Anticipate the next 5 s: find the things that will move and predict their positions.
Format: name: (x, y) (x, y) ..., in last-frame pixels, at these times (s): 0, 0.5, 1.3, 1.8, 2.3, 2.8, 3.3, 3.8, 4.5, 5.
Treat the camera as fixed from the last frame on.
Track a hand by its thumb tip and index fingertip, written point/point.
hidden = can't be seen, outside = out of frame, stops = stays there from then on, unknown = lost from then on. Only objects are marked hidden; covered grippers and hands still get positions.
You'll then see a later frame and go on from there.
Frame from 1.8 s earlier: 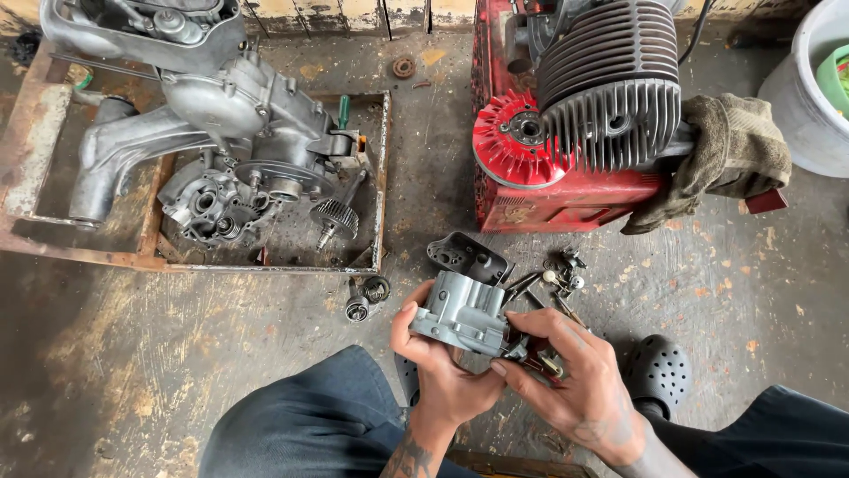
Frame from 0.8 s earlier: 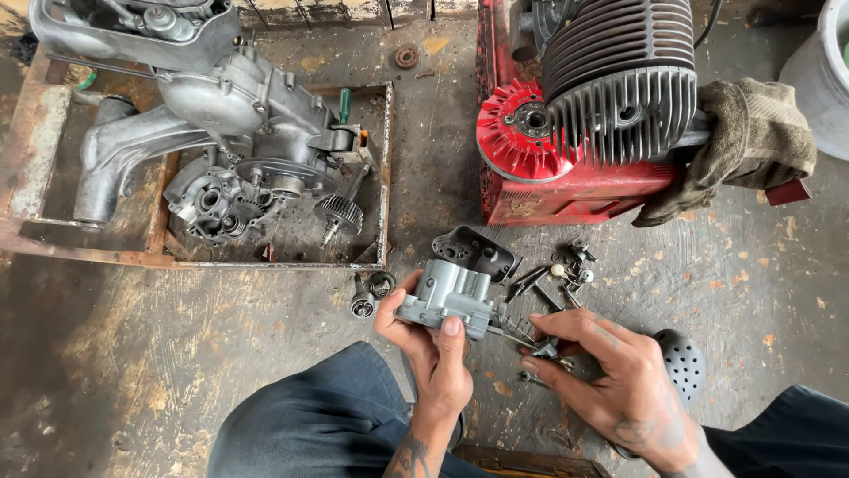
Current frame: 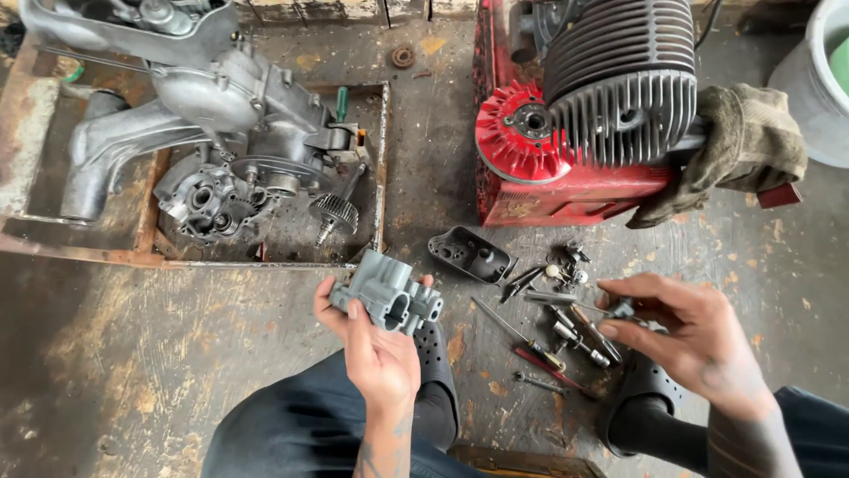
grey carburetor body: (386, 293) (457, 296) (490, 309) (460, 287) (438, 283) (477, 285) (465, 290) (460, 298) (463, 304) (459, 317)
carburetor top cover with thin rod and spring: (616, 309) (605, 297) (660, 284) (620, 273) (613, 303) (610, 312) (607, 324) stops
left hand: (355, 305)/(336, 276) (422, 285)/(436, 267) (459, 294)/(486, 268) (431, 271)/(464, 253) (415, 265)/(421, 257) (457, 260)/(461, 257) (451, 286)/(449, 273) (461, 303)/(453, 279) (469, 298)/(447, 282) (440, 305)/(445, 298)
right hand: (606, 333)/(603, 293) (596, 321)/(597, 282) (654, 310)/(658, 269) (618, 294)/(613, 266) (604, 305)/(616, 293) (604, 308)/(620, 295) (486, 332)/(489, 298) (487, 334)/(486, 311) (487, 329)/(483, 313) (513, 307)/(510, 292)

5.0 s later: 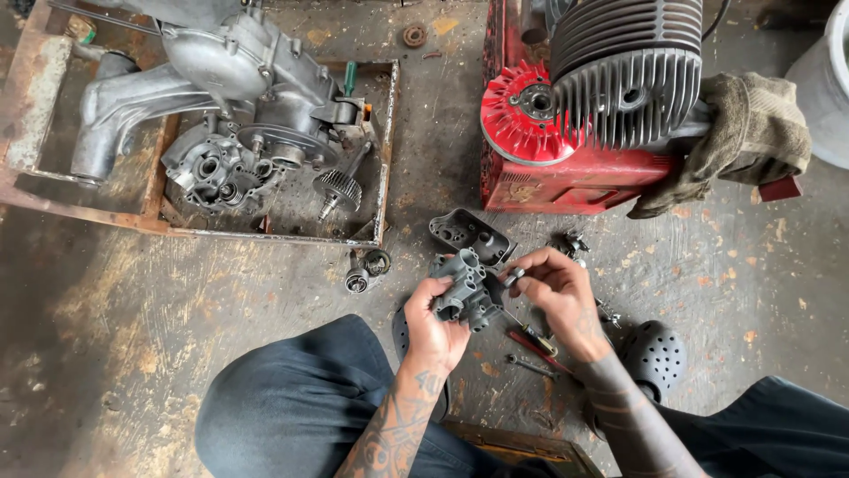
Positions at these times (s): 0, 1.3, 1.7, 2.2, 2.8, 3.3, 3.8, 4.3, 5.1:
grey carburetor body: (463, 289) (470, 263) (482, 268) (480, 270) (484, 278) (488, 280) (488, 282) (488, 284) (479, 283)
small metal carburetor fitting: (512, 278) (609, 278) hidden hidden hidden hidden hidden hidden hidden
left hand: (445, 277)/(451, 271) (448, 250)/(465, 234) (459, 252)/(479, 236) (456, 254)/(471, 248) (458, 260)/(472, 255) (462, 261)/(486, 252) (460, 265)/(484, 256) (459, 266)/(482, 259) (454, 265)/(475, 260)
right hand: (517, 283)/(515, 269) (608, 278)/(606, 275) (597, 314)/(604, 292) (595, 308)/(602, 291) (591, 297)/(599, 292) (589, 276)/(594, 274) (586, 272)/(591, 270) (592, 279)/(596, 275) (585, 264)/(578, 264)

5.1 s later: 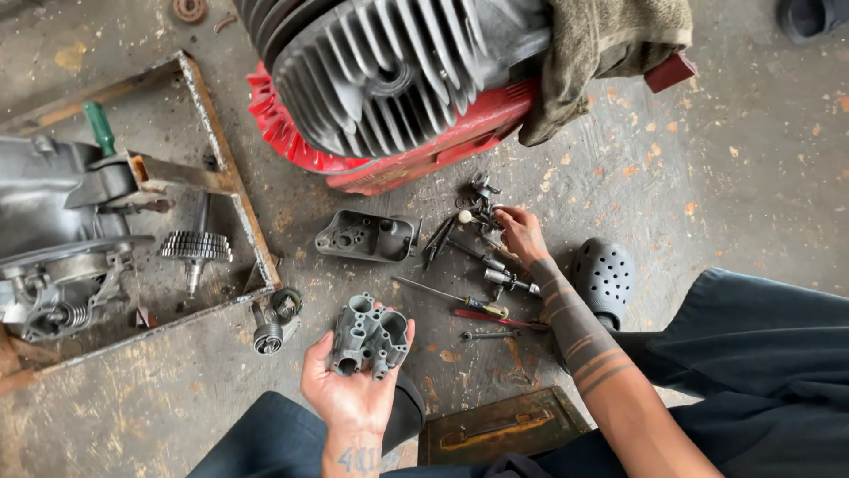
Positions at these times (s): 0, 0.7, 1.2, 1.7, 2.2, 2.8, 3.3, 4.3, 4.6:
grey carburetor body: (369, 337) (364, 348) (344, 364) (343, 360) (373, 339) (379, 340) (353, 335) (271, 477) outside
carburetor top cover with thin rod and spring: hidden hidden hidden (543, 231) (524, 208) (521, 209) (500, 201) stops
left hand: (328, 335)/(357, 306) (321, 350)/(345, 320) (301, 366)/(321, 336) (299, 361)/(328, 328) (330, 334)/(356, 309) (338, 337)/(361, 312) (307, 336)/(339, 302) outside/(217, 407) outside/(211, 416)
right hand: (500, 213)/(494, 212) (515, 223)/(513, 206) (528, 218)/(524, 204) (546, 214)/(548, 200) (532, 219)/(531, 187) (518, 221)/(532, 195) (485, 272)/(486, 259) (484, 314)/(471, 291) (473, 315)/(462, 297)

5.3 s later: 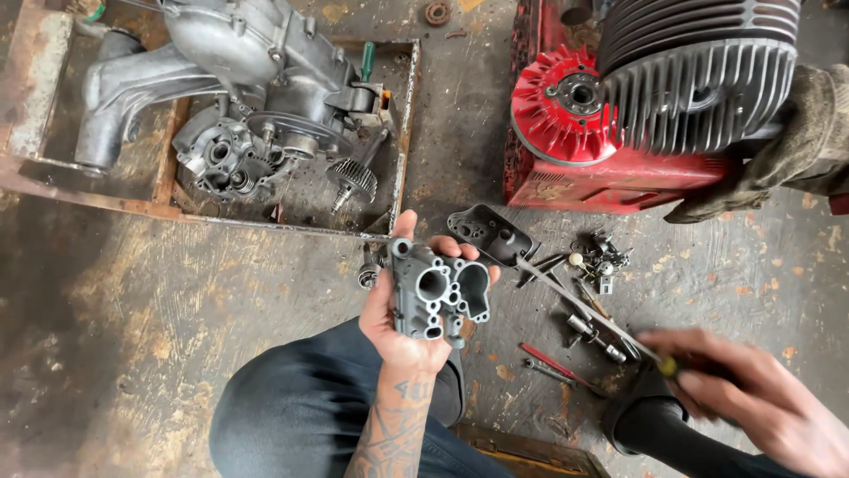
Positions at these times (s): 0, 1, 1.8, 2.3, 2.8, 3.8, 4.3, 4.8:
grey carburetor body: (436, 291) (489, 300) (493, 292) (491, 288) (493, 296) (489, 285) (497, 291) (481, 283)
long screwdriver with black and yellow handle: (630, 341) (639, 399) (659, 365) (668, 364) (667, 354) (617, 364) (617, 360) (669, 339)
left hand: (387, 271)/(412, 215) (469, 296)/(490, 235) (473, 276)/(491, 231) (467, 268)/(488, 224) (478, 284)/(495, 235) (457, 263)/(484, 218) (481, 284)/(502, 235) (464, 266)/(481, 222)
right hand: (689, 383)/(640, 344) (692, 447)/(634, 409) (666, 412)/(669, 349) (684, 420)/(679, 384) (677, 406)/(673, 370) (655, 459)/(615, 392) (651, 443)/(599, 373) (668, 418)/(634, 332)

